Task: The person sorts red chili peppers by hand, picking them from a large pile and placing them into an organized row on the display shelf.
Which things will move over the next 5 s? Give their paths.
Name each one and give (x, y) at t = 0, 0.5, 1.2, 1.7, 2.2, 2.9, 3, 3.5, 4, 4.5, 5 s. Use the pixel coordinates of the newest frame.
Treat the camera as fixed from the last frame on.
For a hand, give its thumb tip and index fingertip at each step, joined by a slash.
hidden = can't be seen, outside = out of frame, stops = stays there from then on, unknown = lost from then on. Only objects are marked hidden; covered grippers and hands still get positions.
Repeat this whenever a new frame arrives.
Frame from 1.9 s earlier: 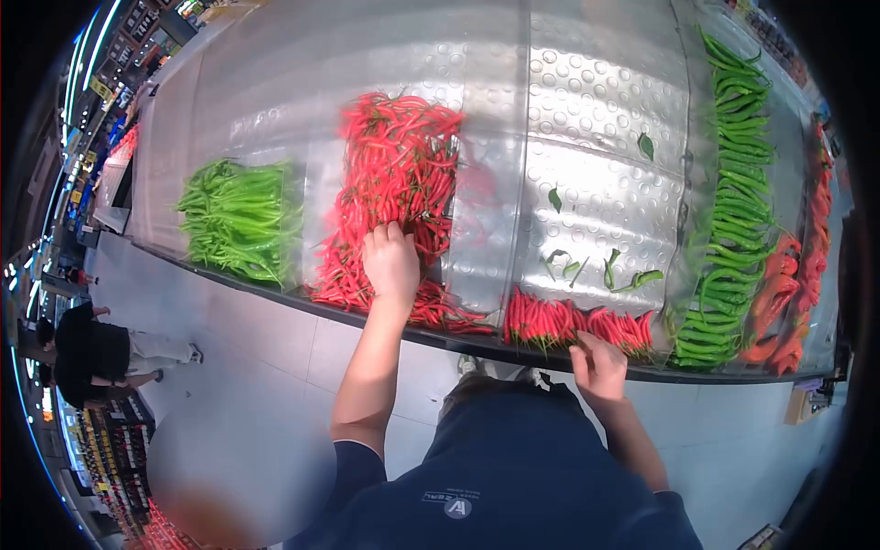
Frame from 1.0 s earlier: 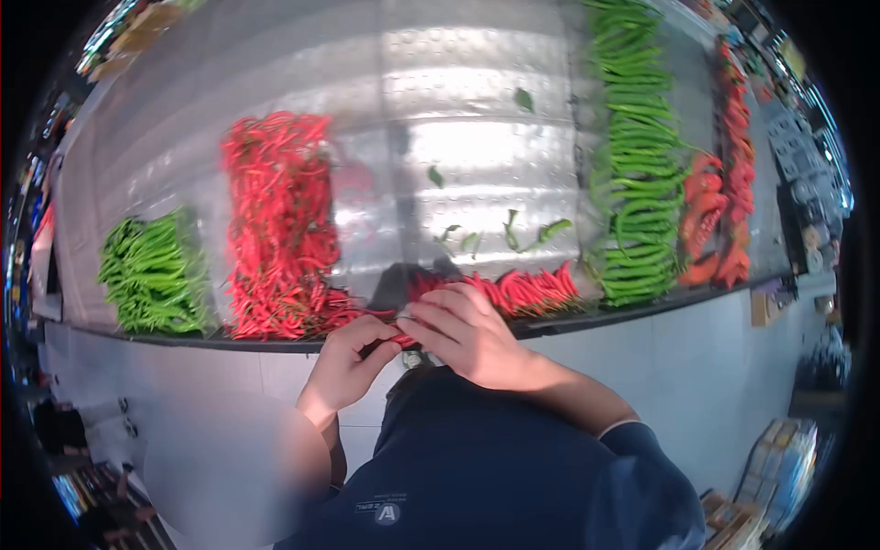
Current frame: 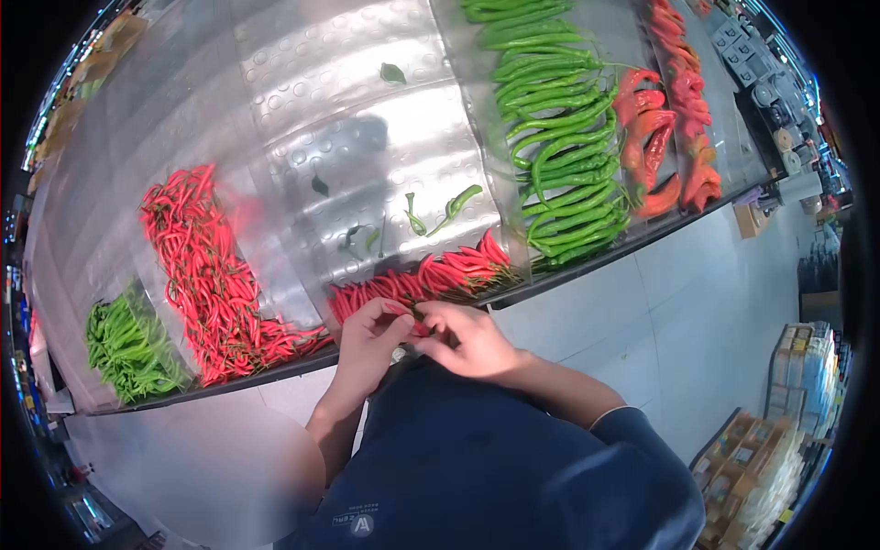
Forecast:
red chili pepper: (419, 329) (488, 247) hidden hidden hidden hidden hidden hidden hidden hidden hidden
red chili pepper: hidden hidden hidden hidden (162, 331) (389, 327) (415, 292) (490, 247) (492, 250) hidden hidden
left hand: (409, 318)/(410, 312) (336, 318)/(341, 314) (223, 354)/(219, 351) (198, 304)/(193, 307) (168, 332)/(179, 332) (394, 334)/(389, 326) (400, 325)/(394, 319) (416, 287)/(402, 278) (453, 271)/(444, 253) (244, 351)/(247, 344) (234, 319)/(222, 318)
right hand: (427, 338)/(426, 313) (490, 258)/(499, 258) (472, 263)/(469, 258) (415, 318)/(410, 312) (404, 320)/(398, 314) (399, 329)/(400, 337) (414, 313)/(416, 319) (503, 275)/(503, 275) (495, 277)/(498, 275) (458, 291)/(471, 289) (427, 300)/(433, 301)

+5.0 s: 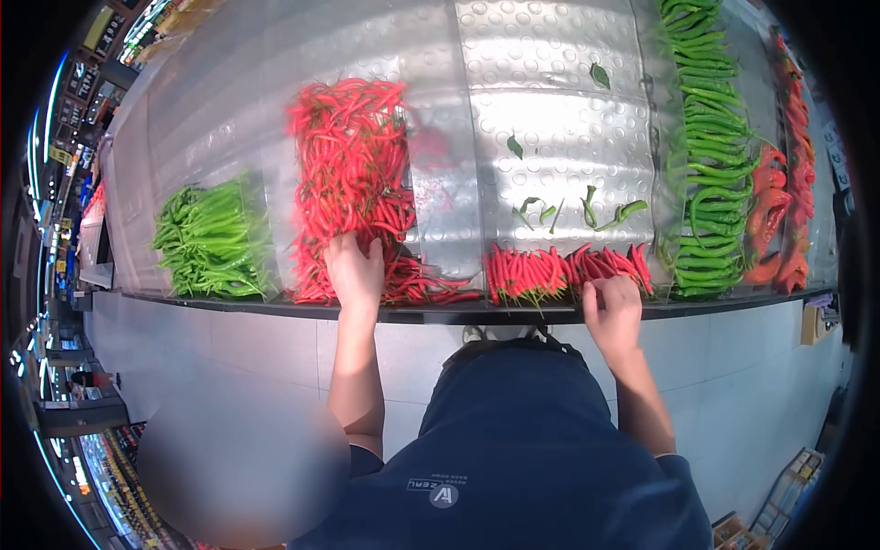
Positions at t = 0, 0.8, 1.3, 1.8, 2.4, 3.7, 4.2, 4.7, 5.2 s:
red chili pepper: hidden hidden (543, 288) (537, 304) (569, 300) (643, 260) hidden hidden hidden
left hand: (374, 242)/(358, 237) (352, 232)/(346, 225) (539, 293)/(544, 294) (540, 274)/(549, 290) (562, 305)/(573, 302) (560, 284)/(557, 265) (579, 292)/(575, 267) (422, 254)/(424, 249) (395, 241)/(391, 222)
right hand: (592, 285)/(597, 289) (558, 322)/(563, 324) (570, 322)/(569, 297) (635, 290)/(644, 280) (617, 300)/(623, 284) (636, 277)/(637, 270) (610, 301)/(615, 290) (628, 283)/(630, 274) (577, 301)/(578, 293)

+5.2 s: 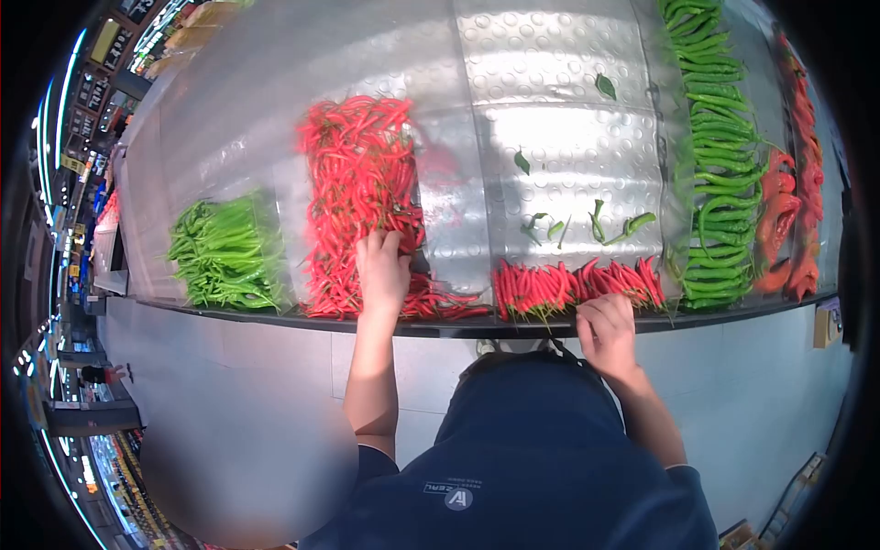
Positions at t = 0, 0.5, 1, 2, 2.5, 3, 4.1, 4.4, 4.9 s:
red chili pepper: hidden hidden hidden (393, 237) (417, 260) (496, 276) (531, 289) (540, 289) (558, 302)
red chili pepper: hidden hidden hidden hidden (435, 269) (507, 299) (570, 286) (586, 280) hidden
left hand: (406, 258)/(401, 239) (495, 323)/(515, 307) (481, 305)/(486, 295) (395, 254)/(387, 248) (410, 286)/(417, 270) (484, 299)/(495, 290) (527, 309)/(522, 302) (540, 306)/(534, 289) (541, 307)/(546, 289)
right hand: (584, 317)/(585, 310) (552, 338)/(551, 316) (564, 300)/(571, 300) (536, 305)/(542, 306) (499, 315)/(498, 281) (526, 296)/(526, 285) (573, 272)/(581, 262) (590, 270)/(593, 265) (578, 317)/(576, 296)

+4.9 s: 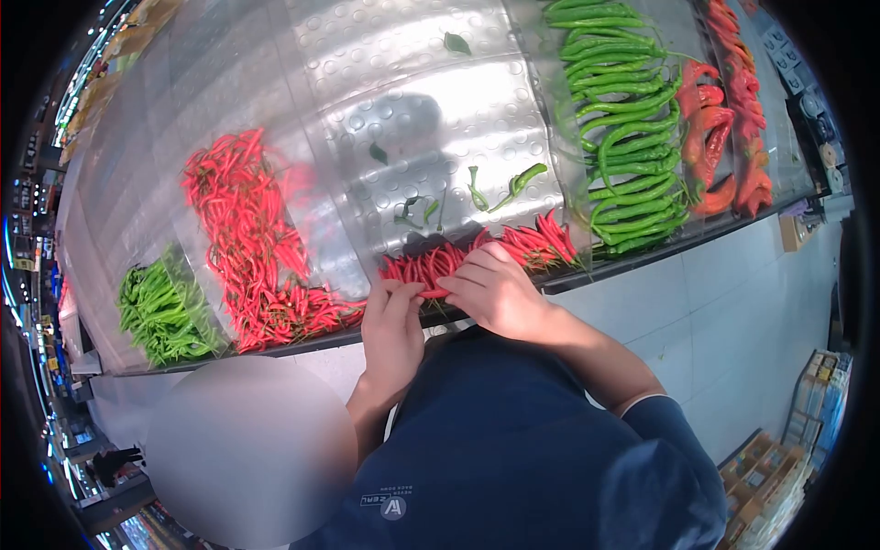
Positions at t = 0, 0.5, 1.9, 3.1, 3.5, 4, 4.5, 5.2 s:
red chili pepper: (432, 293) (402, 316) (474, 260) hidden hidden hidden hidden hidden
red chili pepper: hidden hidden hidden (311, 318) (441, 287) hidden hidden hidden
left hand: (417, 301)/(416, 282) (403, 316)/(395, 285) (319, 314)/(316, 306) (291, 327)/(291, 318) (335, 321)/(326, 304) (267, 276)/(250, 263) (244, 250)/(236, 252) (225, 294)/(235, 301)
right hand: (458, 303)/(448, 282) (443, 292)/(445, 277) (480, 251)/(481, 235) (390, 338)/(374, 308) (445, 295)/(442, 283) (475, 276)/(475, 269) (467, 290)/(466, 284) (441, 290)/(436, 285)

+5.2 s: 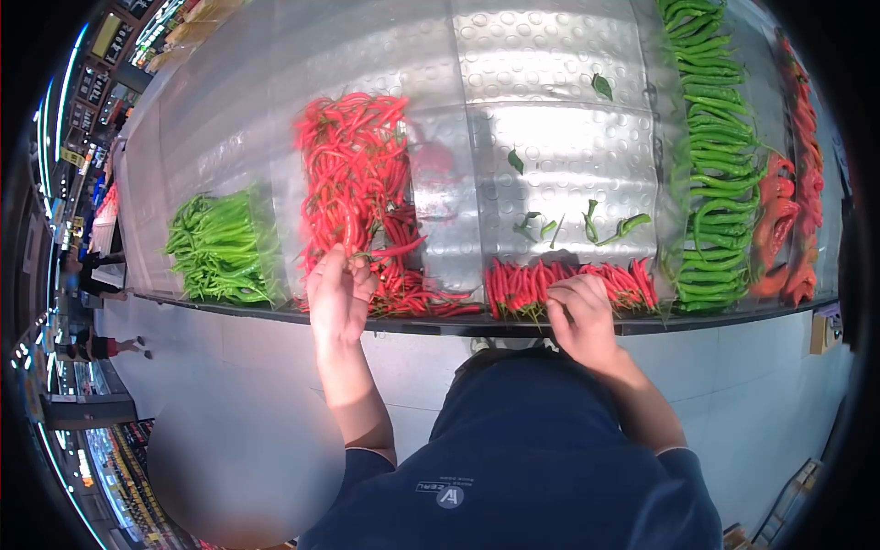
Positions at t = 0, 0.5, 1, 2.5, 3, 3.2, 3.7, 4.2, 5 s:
red chili pepper: (349, 228) (518, 261) (550, 266) hidden hidden hidden hidden hidden hidden
red chili pepper: (397, 249) (581, 275) (606, 278) hidden hidden hidden hidden hidden hidden
small bunch of red chili peppers: hidden hidden hidden hidden (327, 245) (351, 250) (479, 299) (501, 279) (563, 310)
left hand: (336, 244)/(347, 254) (506, 277)/(514, 288) (536, 279)/(538, 271) (351, 237)/(343, 227) (310, 255)/(317, 246) (332, 255)/(341, 241) (461, 299)/(471, 293) (495, 282)/(507, 282) (551, 304)/(559, 308)
right hand: (556, 302)/(555, 295) (564, 288)/(565, 282) (605, 285)/(612, 280) (553, 296)/(556, 295) (544, 293)/(546, 291) (513, 302)/(510, 286) (508, 313)/(511, 293) (620, 293)/(626, 287) (590, 317)/(590, 306)

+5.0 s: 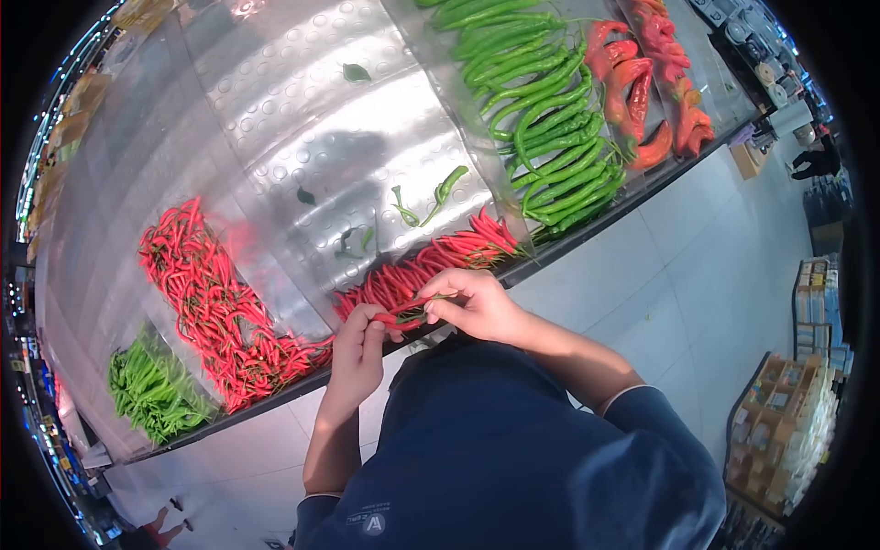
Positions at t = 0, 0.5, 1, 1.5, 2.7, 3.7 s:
small bunch of red chili peppers: (396, 318) (374, 310) (413, 299) (391, 311) (460, 239) hidden
left hand: (380, 319)/(394, 317) (368, 310)/(380, 308) (398, 300)/(405, 296) (387, 319)/(390, 314) (357, 325)/(372, 318) (243, 310)/(230, 308)
right hand: (429, 309)/(424, 299) (495, 247)/(496, 236) (433, 315)/(431, 293) (503, 240)/(505, 231) (484, 250)/(488, 244) (390, 311)/(384, 304)

